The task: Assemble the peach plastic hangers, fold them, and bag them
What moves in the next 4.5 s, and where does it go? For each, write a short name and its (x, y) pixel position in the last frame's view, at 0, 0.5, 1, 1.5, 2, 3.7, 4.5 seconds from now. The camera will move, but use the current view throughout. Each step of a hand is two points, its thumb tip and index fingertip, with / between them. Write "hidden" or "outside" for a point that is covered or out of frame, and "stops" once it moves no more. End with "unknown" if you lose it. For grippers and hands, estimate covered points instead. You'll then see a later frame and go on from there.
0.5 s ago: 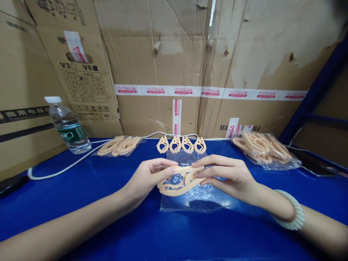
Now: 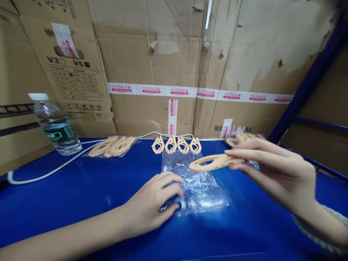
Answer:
peach folding hanger: (216, 162) (210, 210) (200, 168) stops
peach folding hanger: (195, 146) (195, 146) (195, 146) (195, 146) (195, 146) hidden (174, 167)
left hand: (175, 199)/(183, 198) (173, 207)/(194, 211) (170, 205)/(196, 209) (170, 207)/(193, 204) (177, 213)/(192, 198) (177, 214)/(192, 193) (174, 207)/(190, 193)
right hand: (234, 164)/(226, 157) (230, 227)/(212, 229) (191, 190)/(197, 192) (201, 192)/(209, 195) (203, 146)/(189, 141) unknown

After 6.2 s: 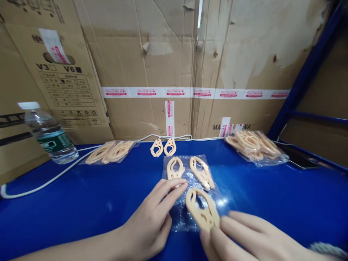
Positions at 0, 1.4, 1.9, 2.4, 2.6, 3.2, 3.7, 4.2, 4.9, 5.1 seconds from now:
peach folding hanger: (170, 147) (172, 147) (209, 202) (175, 170) (172, 167) stops
peach folding hanger: (157, 148) (157, 148) (157, 148) (157, 148) (157, 148) (156, 148) (177, 143) (210, 207) (193, 166) (193, 166)
left hand: (164, 209)/(190, 187) (172, 216)/(188, 197) (170, 210)/(186, 188) (170, 208)/(184, 182) (169, 208)/(184, 182) (169, 211)/(186, 189) (169, 209)/(186, 187) (170, 203)/(184, 179) (159, 198)/(176, 193) (166, 200)/(176, 204)

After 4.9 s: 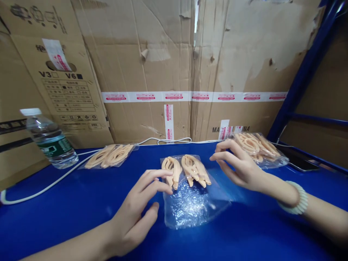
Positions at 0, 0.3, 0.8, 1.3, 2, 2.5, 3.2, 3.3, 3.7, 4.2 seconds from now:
clear plastic bag: (190, 190) (191, 189) (184, 175) (181, 177) (182, 178) (180, 177) (174, 172) (168, 172) (121, 159) (115, 154)
left hand: (156, 204)/(173, 199) (163, 205)/(174, 209) (159, 180)/(157, 183) (157, 187)/(164, 197) (158, 198)/(164, 201) (159, 191)/(164, 200) (139, 160)/(143, 170) (135, 154)/(138, 166) (106, 134)/(106, 134) (108, 134)/(104, 132)
right hand: (221, 161)/(210, 161) (221, 186)/(216, 190) (212, 174)/(222, 182) (209, 183)/(211, 188) (209, 186)/(208, 193) (207, 192)/(203, 194) (204, 151)/(201, 158) (194, 146)/(192, 154) (134, 130)/(137, 130) (124, 134)/(128, 135)

